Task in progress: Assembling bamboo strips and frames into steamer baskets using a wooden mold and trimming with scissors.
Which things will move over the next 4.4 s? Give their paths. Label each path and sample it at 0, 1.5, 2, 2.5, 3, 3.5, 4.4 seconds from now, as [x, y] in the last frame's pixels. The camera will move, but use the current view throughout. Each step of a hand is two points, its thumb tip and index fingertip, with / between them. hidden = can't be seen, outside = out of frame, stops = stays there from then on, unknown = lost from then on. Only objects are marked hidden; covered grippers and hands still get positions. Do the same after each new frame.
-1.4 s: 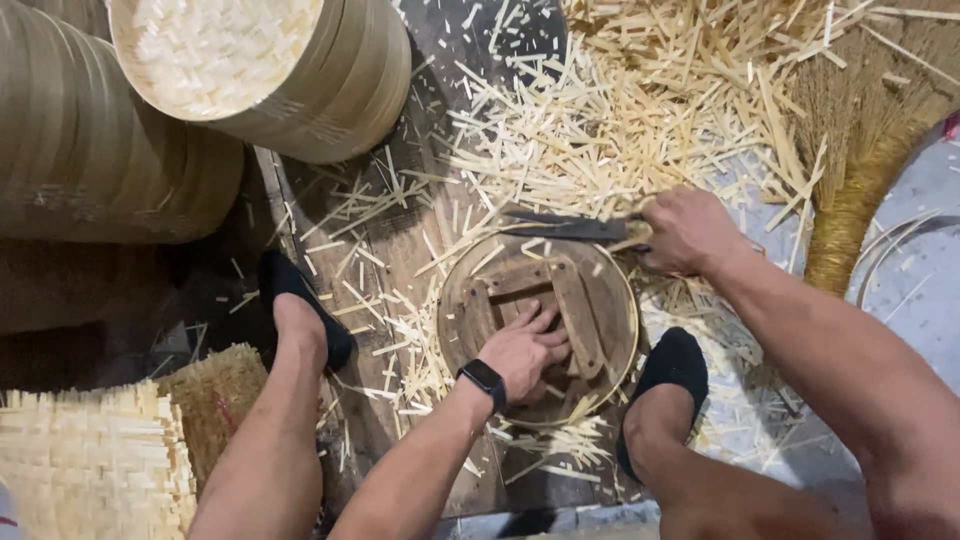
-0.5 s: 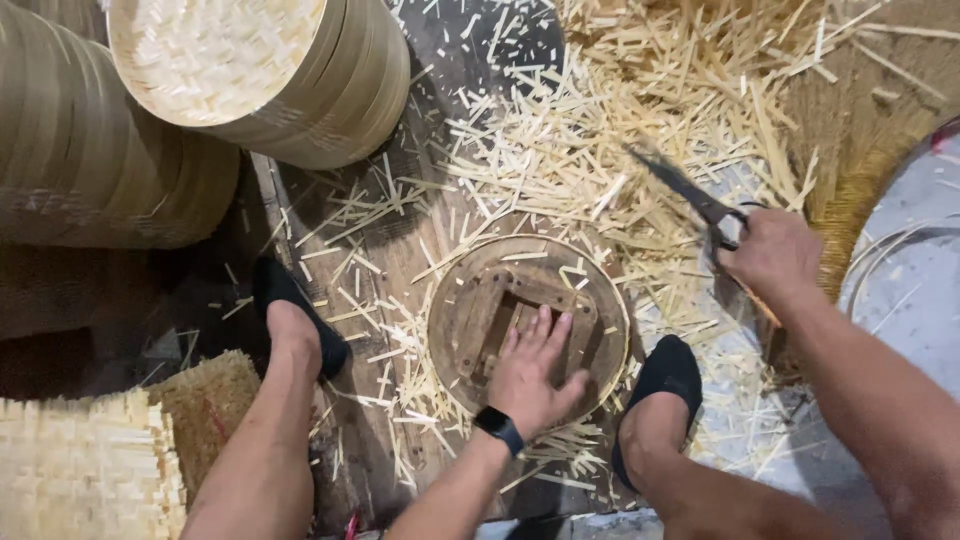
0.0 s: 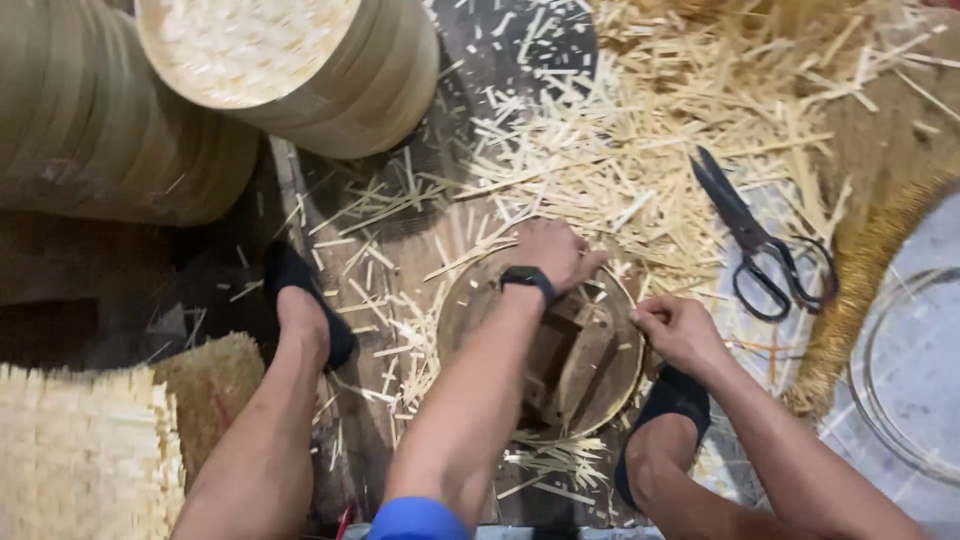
round wooden mold: [543, 339] [545, 321] [545, 296] [549, 293] [522, 303] [605, 336] hidden
round bamboo steamer basket: [540, 339] [545, 323] [545, 298] [550, 296] [518, 296] [583, 264] [533, 272]
left hand: [607, 259]/[583, 256] [446, 328]/[446, 331] [517, 371]/[505, 370] [528, 375]/[520, 378] [466, 311]/[454, 297] [536, 335]/[510, 269] [432, 238]/[432, 225]
right hand: [635, 317]/[640, 319] [634, 332]/[643, 329] [633, 325]/[639, 325] [637, 323]/[646, 326] [549, 247]/[559, 254] [697, 252]/[628, 252] [687, 314]/[653, 309]

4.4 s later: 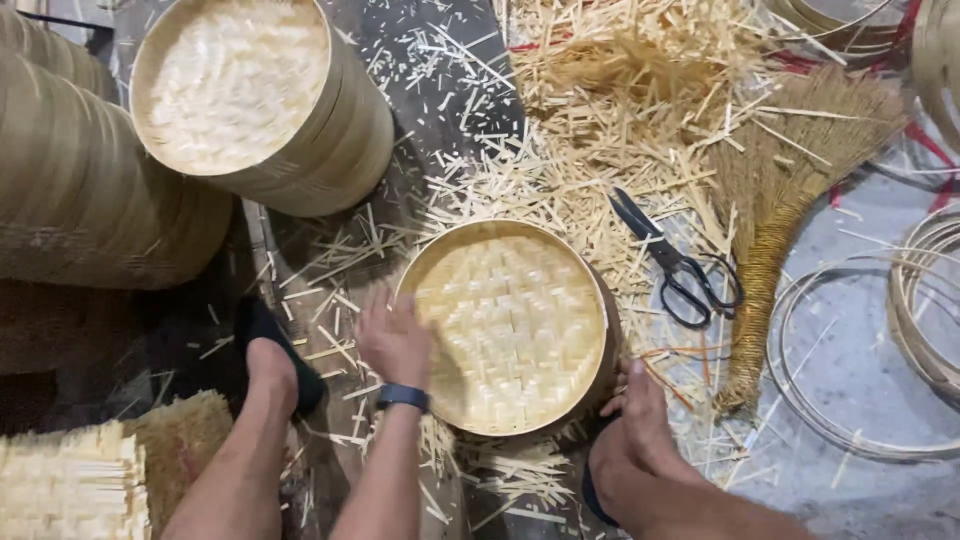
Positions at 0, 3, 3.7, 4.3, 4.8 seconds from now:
round bamboo steamer basket: [501, 327] [273, 69] stops
square woven bamboo mat: [69, 488] [69, 488] [69, 488] [69, 488] [87, 503]
left hand: [409, 301]/[408, 289] [836, 444]/[770, 409] [315, 325]/[312, 318] unknown
right hand: [640, 361]/[612, 359] [655, 365]/[653, 370] [624, 368]/[616, 376] stops

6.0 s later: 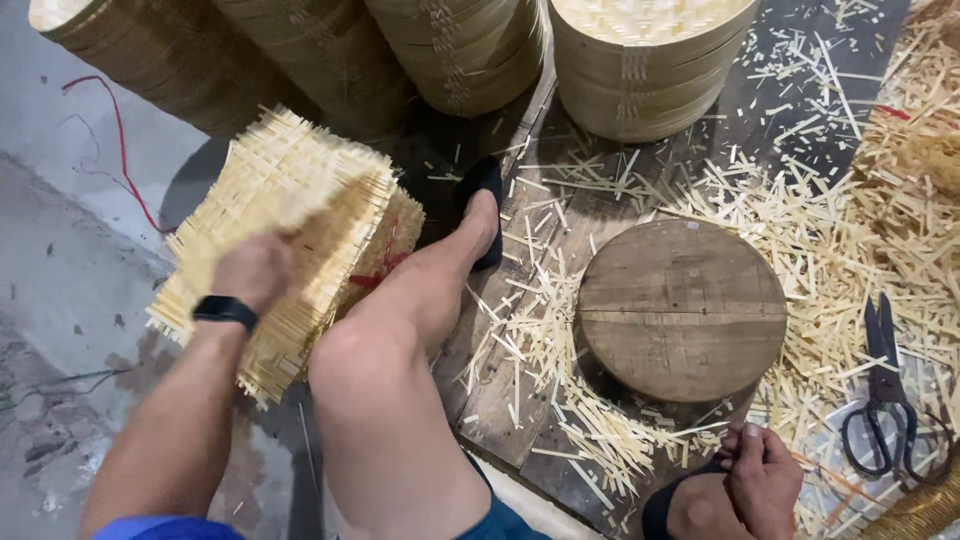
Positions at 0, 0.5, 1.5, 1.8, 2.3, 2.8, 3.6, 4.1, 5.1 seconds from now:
square woven bamboo mat: [278, 218] [695, 172] [687, 313] [728, 341] [672, 330] [654, 338] [687, 340] stops
thin bamboo ring: hidden hidden outside outside outside outside [883, 429] [806, 346] [749, 323]
left hand: [274, 243]/[268, 245] [569, 308]/[606, 294] [601, 315]/[594, 315] [662, 381]/[666, 373] [582, 313]/[569, 303] [582, 315]/[560, 300] [760, 202]/[762, 234] [631, 229]/[625, 262] [607, 239]/[609, 264]
right hand: [750, 427]/[733, 429] [820, 418]/[778, 406] [667, 368]/[682, 325] [662, 369]/[676, 327] [732, 383]/[754, 355] outside outside outside [947, 377]/[892, 366]

